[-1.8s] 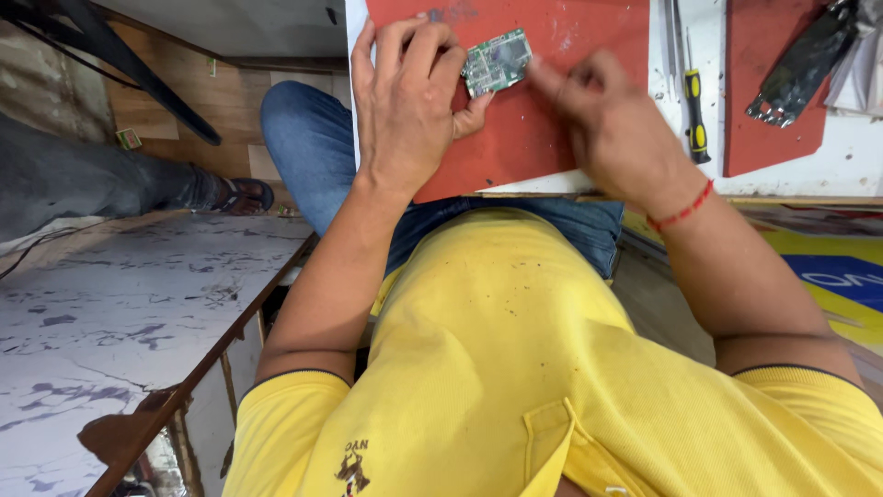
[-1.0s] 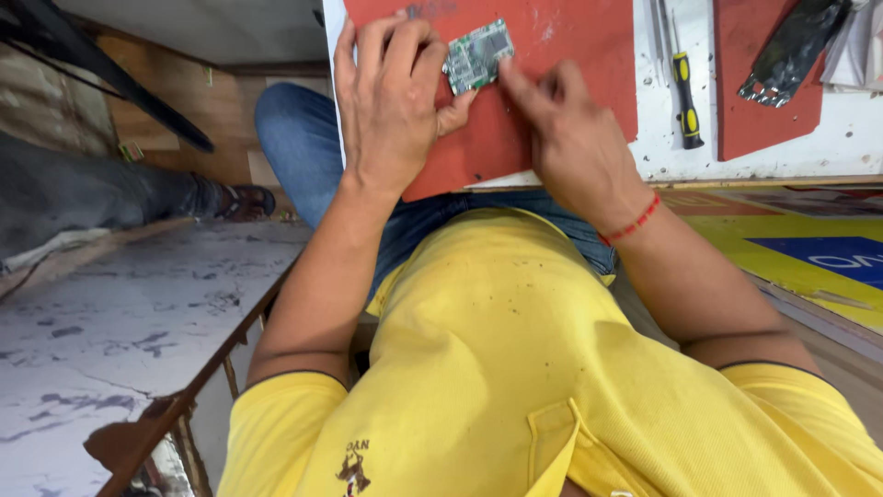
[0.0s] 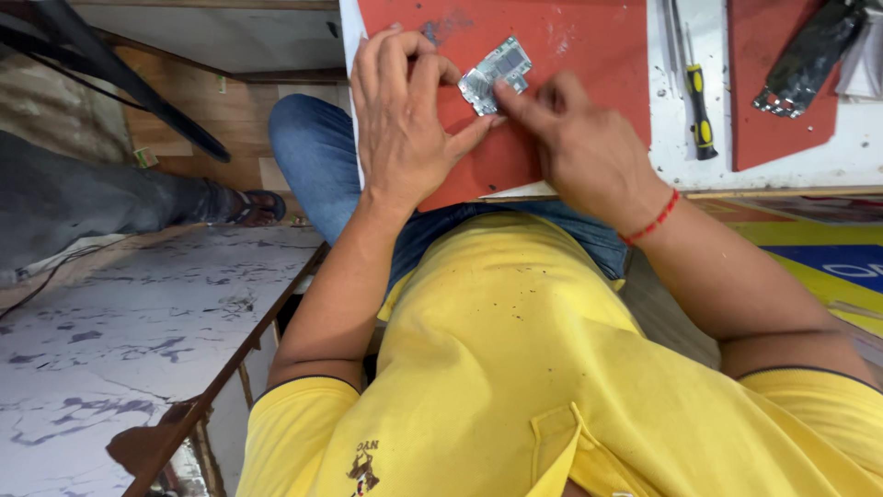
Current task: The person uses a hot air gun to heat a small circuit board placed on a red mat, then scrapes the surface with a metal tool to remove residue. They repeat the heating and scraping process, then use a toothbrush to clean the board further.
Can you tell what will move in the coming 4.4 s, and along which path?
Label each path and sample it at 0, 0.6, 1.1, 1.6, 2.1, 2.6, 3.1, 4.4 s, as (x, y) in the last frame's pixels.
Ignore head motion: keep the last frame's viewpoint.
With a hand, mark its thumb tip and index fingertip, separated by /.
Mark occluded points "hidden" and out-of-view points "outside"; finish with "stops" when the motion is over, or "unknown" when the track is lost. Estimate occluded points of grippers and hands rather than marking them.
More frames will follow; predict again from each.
purple toothbrush: (486, 84) (508, 39) (508, 55) (506, 34) (500, 35) (491, 53) (513, 81) (503, 73)
right hand: (556, 113)/(511, 69) (562, 115)/(518, 67) (557, 126)/(515, 74) (556, 114)/(509, 68) (546, 102)/(508, 53) (550, 114)/(511, 63) (570, 130)/(523, 72) (555, 114)/(516, 68)

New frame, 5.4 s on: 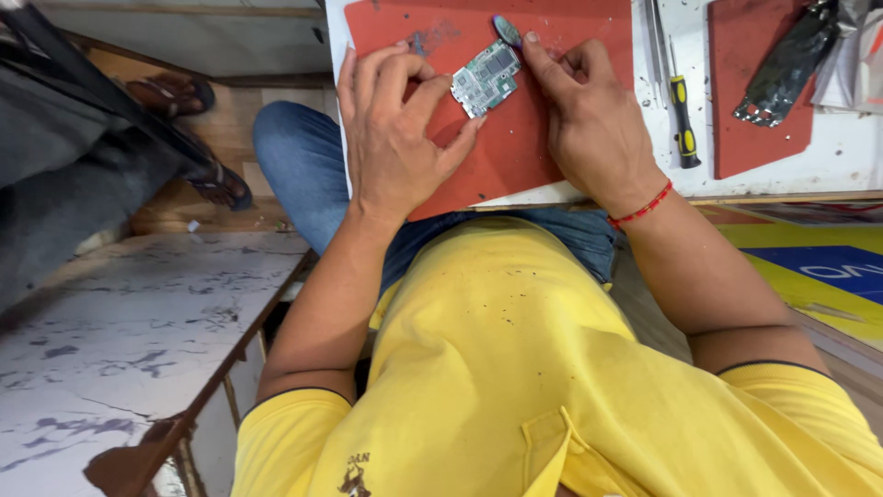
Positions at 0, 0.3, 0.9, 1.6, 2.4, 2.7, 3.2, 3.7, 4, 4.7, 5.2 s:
purple toothbrush: (512, 36) (478, 90) (462, 84) (506, 35) (478, 87) (478, 92) (481, 103) (493, 75) (488, 83) (483, 92) (490, 54)
left hand: (477, 122)/(451, 88) (476, 124)/(453, 87) (467, 128)/(447, 71) (473, 123)/(446, 87) (471, 122)/(446, 87) (473, 119)/(450, 86) (475, 120)/(455, 73) (480, 120)/(459, 75) (481, 121)/(456, 75) (477, 128)/(449, 80) (480, 127)/(445, 90)
right hand: (555, 113)/(516, 64) (547, 122)/(506, 73) (521, 142)/(481, 100) (550, 109)/(513, 61) (545, 129)/(503, 83) (540, 128)/(495, 81) (547, 136)/(503, 85) (547, 128)/(508, 74) (539, 143)/(500, 88) (537, 139)/(501, 89) (545, 122)/(505, 70)

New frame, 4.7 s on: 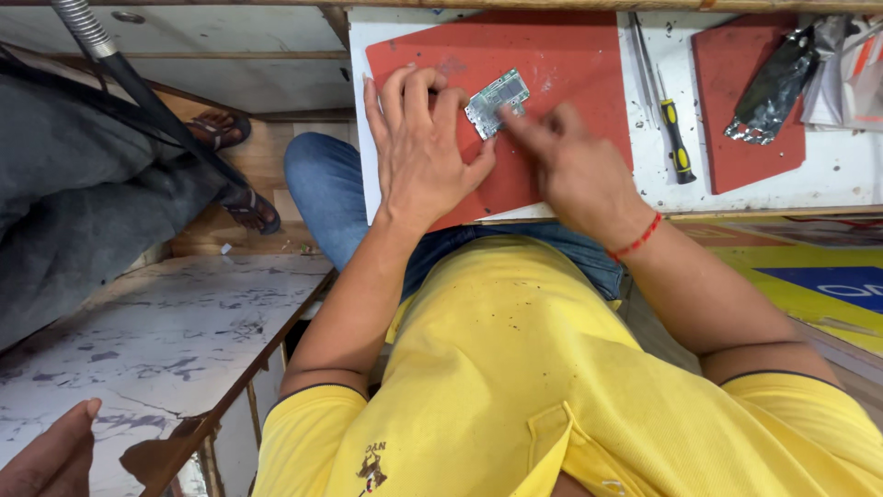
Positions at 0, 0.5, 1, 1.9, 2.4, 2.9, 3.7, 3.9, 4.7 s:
purple toothbrush: (493, 109) (498, 75) (511, 65) (488, 109) (495, 120) (487, 111) (509, 53) (498, 73) (493, 119)
right hand: (545, 149)/(509, 105) (552, 133)/(512, 88) (557, 136)/(519, 89) (545, 140)/(503, 98) (548, 157)/(501, 113) (551, 143)/(509, 101) (552, 120)/(514, 81) (547, 127)/(511, 84) (545, 160)/(506, 114)

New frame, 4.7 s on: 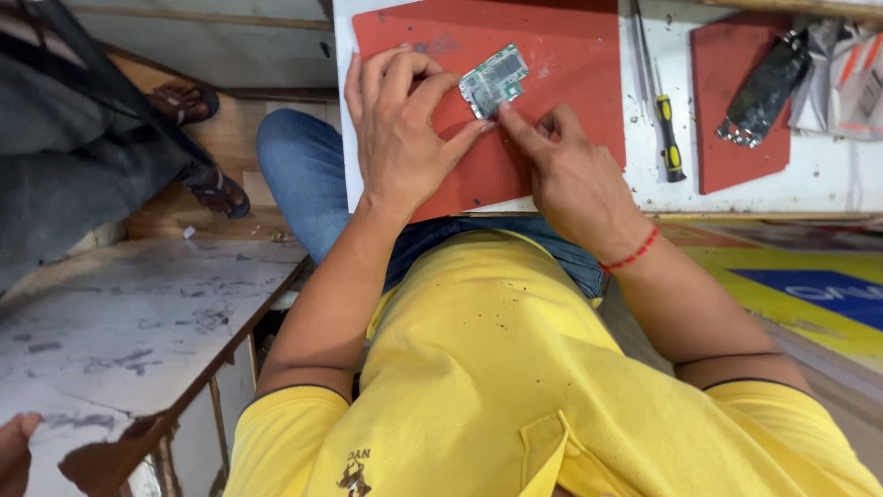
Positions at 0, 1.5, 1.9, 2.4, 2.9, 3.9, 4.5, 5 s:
purple toothbrush: (490, 104) (475, 93) (484, 85) (475, 105) (470, 105) (470, 93) (485, 71) (492, 75)
left hand: (487, 127)/(459, 81) (471, 123)/(451, 83) (470, 119)/(446, 79) (474, 127)/(451, 86) stops
right hand: (541, 150)/(503, 99) (529, 127)/(491, 80) (548, 134)/(509, 81) (542, 140)/(500, 89) (539, 145)/(495, 100) (529, 125)/(491, 81) (544, 132)/(504, 82) (541, 133)/(504, 80)

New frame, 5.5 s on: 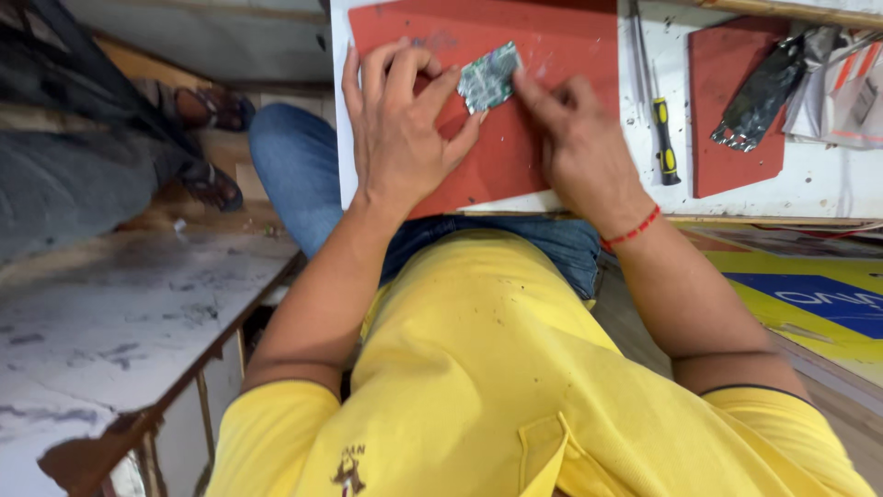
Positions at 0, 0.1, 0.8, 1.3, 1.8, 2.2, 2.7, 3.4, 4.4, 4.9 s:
purple toothbrush: (506, 66) (500, 37) (491, 67) (605, 55) (641, 66) stops
black hot air gun with hose: hidden hidden hidden hidden hidden (485, 112) (362, 109) (369, 108) (375, 111) (378, 112)
left hand: (477, 116)/(458, 73) (478, 117)/(459, 73) (476, 125)/(458, 81) outside unknown
right hand: (549, 120)/(514, 72) (551, 116)/(516, 68) (532, 135)/(494, 87) (611, 88)/(618, 46) (556, 123)/(634, 45) (510, 140)/(537, 91) (550, 76)/(548, 29) (539, 71)/(515, 29) (525, 71)/(519, 33) (525, 74)/(518, 35)

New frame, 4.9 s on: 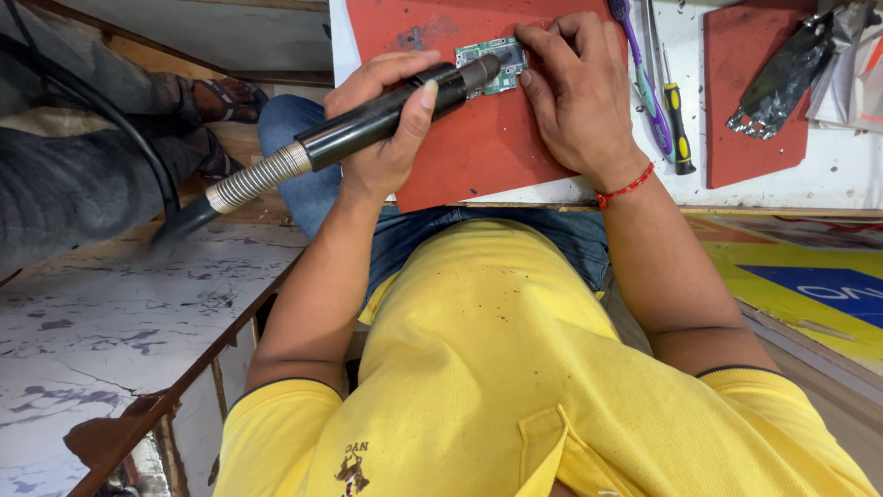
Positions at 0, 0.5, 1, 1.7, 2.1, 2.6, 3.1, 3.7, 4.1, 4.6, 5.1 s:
left hand: (430, 90)/(425, 61) (437, 93)/(430, 64) (437, 92)/(428, 59) (439, 89)/(431, 61) (444, 100)/(434, 69) (453, 105)/(441, 72) (450, 99)/(438, 73) (451, 100)/(441, 71) (445, 99)/(433, 69) stops
right hand: (533, 78)/(526, 40) (531, 78)/(527, 39) (531, 82)/(524, 43) (533, 78)/(530, 39) (537, 76)/(536, 38) (536, 78)/(532, 40) (537, 80)/(533, 42) (537, 80)/(531, 44) (539, 74)/(538, 39) stops

